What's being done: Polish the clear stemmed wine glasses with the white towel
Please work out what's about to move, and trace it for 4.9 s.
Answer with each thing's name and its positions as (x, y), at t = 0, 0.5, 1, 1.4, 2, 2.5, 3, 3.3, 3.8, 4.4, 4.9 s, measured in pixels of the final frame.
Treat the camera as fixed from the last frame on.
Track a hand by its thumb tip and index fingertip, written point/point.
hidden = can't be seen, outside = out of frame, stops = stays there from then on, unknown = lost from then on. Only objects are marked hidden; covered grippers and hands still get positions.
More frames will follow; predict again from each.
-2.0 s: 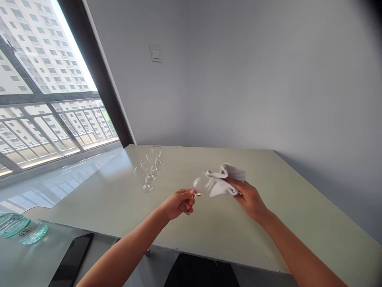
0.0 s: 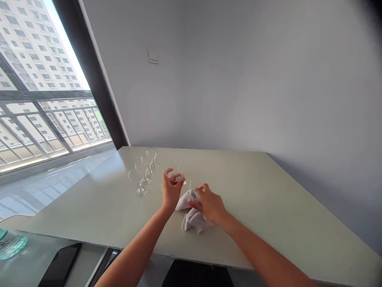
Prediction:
white towel: (193, 213) (205, 218) (205, 218) (205, 218) (203, 218) (205, 192) (192, 186) (195, 188) (199, 198) (191, 198) (199, 190)
clear stemmed wine glass: (177, 175) (217, 169) (265, 165) stops
clear stemmed wine glass: (137, 180) (137, 180) (137, 180) (137, 180) (139, 180) (171, 174) (186, 181) (192, 184) (189, 195) (184, 196) (191, 189)
left hand: (185, 179)/(175, 172) (205, 189)/(201, 172) (199, 204)/(202, 197) (188, 199)/(192, 194) (147, 183)/(139, 179) (175, 180)/(168, 171) (185, 184)/(183, 174) (192, 187)/(191, 174) (192, 190)/(192, 199) (186, 192)/(183, 202) (185, 190)/(185, 196)
right hand: (190, 199)/(194, 194) (212, 177)/(211, 178) (258, 175)/(259, 176) (259, 177)/(267, 175) (199, 203)/(205, 203) (208, 178)/(211, 173) (189, 192)/(187, 181) (194, 188)/(192, 192) (202, 195)/(201, 202) (193, 199)/(193, 204) (203, 195)/(203, 198)

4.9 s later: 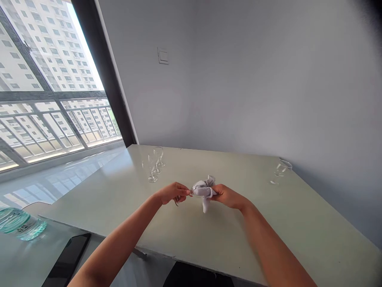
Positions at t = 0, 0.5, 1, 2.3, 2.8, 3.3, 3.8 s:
white towel: (204, 192) (198, 177) (204, 177) (188, 186) (198, 191) (197, 209) (197, 209)
clear stemmed wine glass: (196, 191) (190, 180) (201, 173) (183, 176) (182, 174) (191, 178) (250, 170)
left hand: (190, 191)/(190, 197) (190, 190)/(187, 194) (195, 181)/(196, 178) (186, 174)/(187, 173) (189, 175)/(187, 177) unknown
right hand: (208, 198)/(207, 201) (199, 192)/(192, 184) (214, 176)/(204, 174) (196, 198)/(191, 191) (200, 186)/(199, 195) (200, 188)/(200, 186) (244, 178)/(244, 180)

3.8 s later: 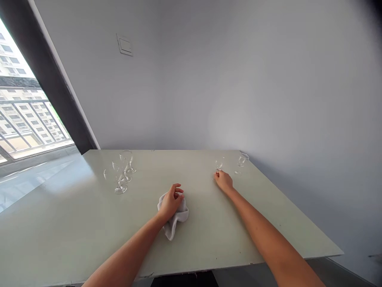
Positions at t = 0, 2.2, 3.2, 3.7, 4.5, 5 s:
white towel: (174, 218) (170, 213) (180, 204) (190, 204) (186, 213) (185, 214)
clear stemmed wine glass: (220, 166) (231, 160) stops
clear stemmed wine glass: (114, 178) (117, 178) (176, 187) (183, 186) (177, 199) (175, 196)
left hand: (182, 196)/(182, 187) (127, 181)/(121, 180) (176, 191)/(173, 179) (177, 190)/(178, 182) (173, 204)/(170, 206) (170, 201)/(169, 202)
right hand: (216, 174)/(216, 175) (174, 206)/(180, 204) (182, 200)/(176, 190) (188, 188)/(185, 190) (186, 211)/(186, 209) (184, 201)/(183, 203)

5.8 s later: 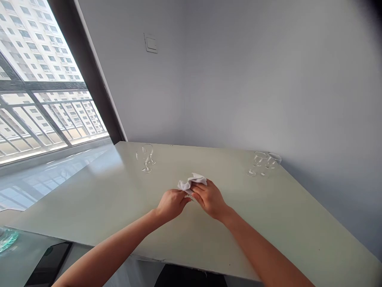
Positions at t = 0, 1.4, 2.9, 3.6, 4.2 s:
white towel: (192, 183) (201, 197) (191, 217) stops
clear stemmed wine glass: (188, 189) (186, 179) (181, 178) (242, 162) (242, 161)
left hand: (188, 198)/(186, 202) (192, 181)/(188, 174) (193, 186)/(184, 174) (195, 191)/(192, 179) (153, 167)/(147, 166)
right hand: (195, 194)/(188, 192) (199, 184)/(196, 186) (190, 188)/(188, 190) (238, 169)/(236, 171) (228, 175)/(228, 176)

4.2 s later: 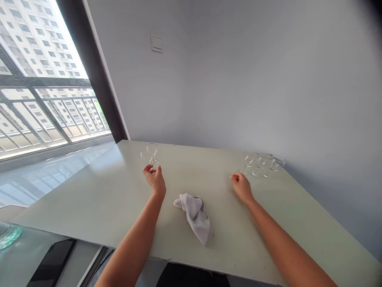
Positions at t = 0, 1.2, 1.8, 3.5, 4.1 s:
white towel: (195, 215) (210, 189) (202, 197) hidden (214, 187)
clear stemmed wine glass: (147, 160) (187, 166) (201, 183) (194, 176) (209, 190)
left hand: (159, 167)/(152, 165) (184, 173)/(183, 165) (195, 183)/(200, 174) (190, 181)/(190, 181) (205, 195)/(204, 187)
right hand: (232, 176)/(232, 177) (218, 179)/(217, 181) (200, 192)/(199, 196) unknown

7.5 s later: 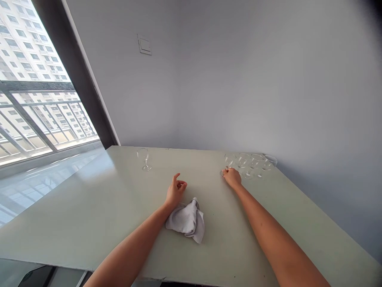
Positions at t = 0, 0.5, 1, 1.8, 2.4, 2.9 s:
white towel: (187, 221) (187, 221) (187, 215) (217, 198) (211, 201) (209, 207)
clear stemmed wine glass: (144, 159) (144, 159) (143, 161) (175, 165) (187, 188) (182, 184)
left hand: (185, 184)/(181, 175) (178, 178)/(174, 173) (148, 167)/(140, 167) (178, 172)/(175, 170) (200, 195)/(195, 190) (198, 195)/(192, 193)
right hand: (224, 171)/(224, 173) (205, 193)/(204, 197) (188, 209)/(189, 217) (227, 182)/(222, 186) (218, 188)/(215, 192) (217, 194)/(213, 195)

